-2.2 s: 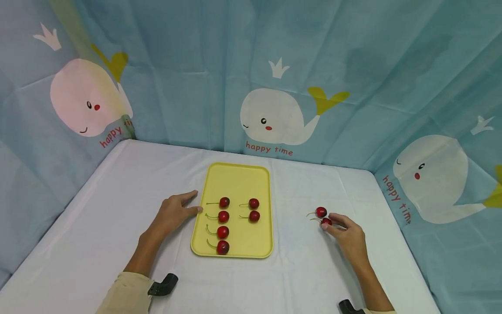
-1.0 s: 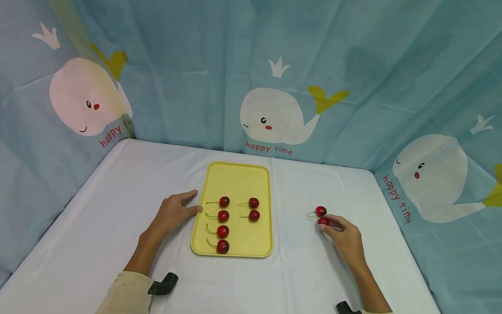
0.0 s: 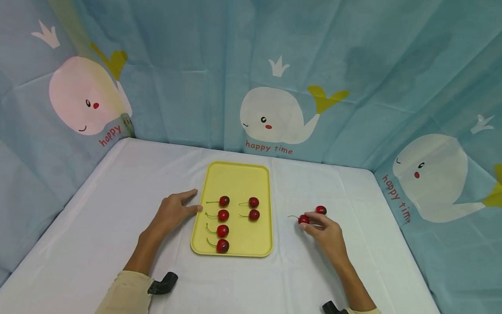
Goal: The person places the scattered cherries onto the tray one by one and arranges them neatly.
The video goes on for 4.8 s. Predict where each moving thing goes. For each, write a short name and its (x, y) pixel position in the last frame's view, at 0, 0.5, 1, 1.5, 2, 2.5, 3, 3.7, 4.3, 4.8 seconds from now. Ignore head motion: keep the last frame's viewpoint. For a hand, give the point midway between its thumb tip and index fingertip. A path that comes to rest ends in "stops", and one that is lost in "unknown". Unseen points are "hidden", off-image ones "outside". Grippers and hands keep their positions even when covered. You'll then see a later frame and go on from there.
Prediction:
red cherry with stem: (304, 221) (292, 219) (279, 220) (269, 223) (260, 226) (255, 228) stops
right hand: (299, 221) (286, 221) (273, 222) (263, 225) (253, 229) (248, 231) (247, 232) (251, 230) (262, 226) (279, 221)

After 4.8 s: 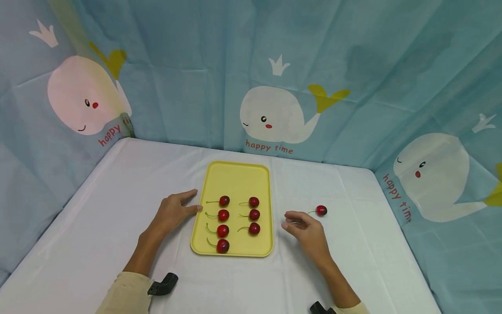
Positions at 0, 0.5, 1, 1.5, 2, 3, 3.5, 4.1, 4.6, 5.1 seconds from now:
red cherry with stem: (321, 210) (321, 210) (321, 210) (321, 210) (321, 210) (320, 212) (316, 214) (308, 217) (302, 221) (294, 224)
right hand: (280, 221) (293, 218) (307, 212) (317, 209) (320, 208) (317, 212) (312, 214) (306, 218) (297, 222) (289, 226)

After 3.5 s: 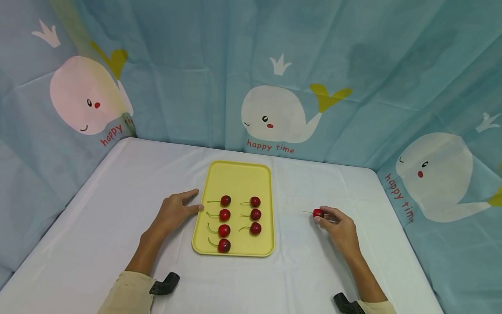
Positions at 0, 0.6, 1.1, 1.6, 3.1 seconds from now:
red cherry with stem: (318, 214) (310, 217) (303, 221) (295, 224) hidden
right hand: (314, 214) (307, 218) (298, 222) (290, 226) unknown

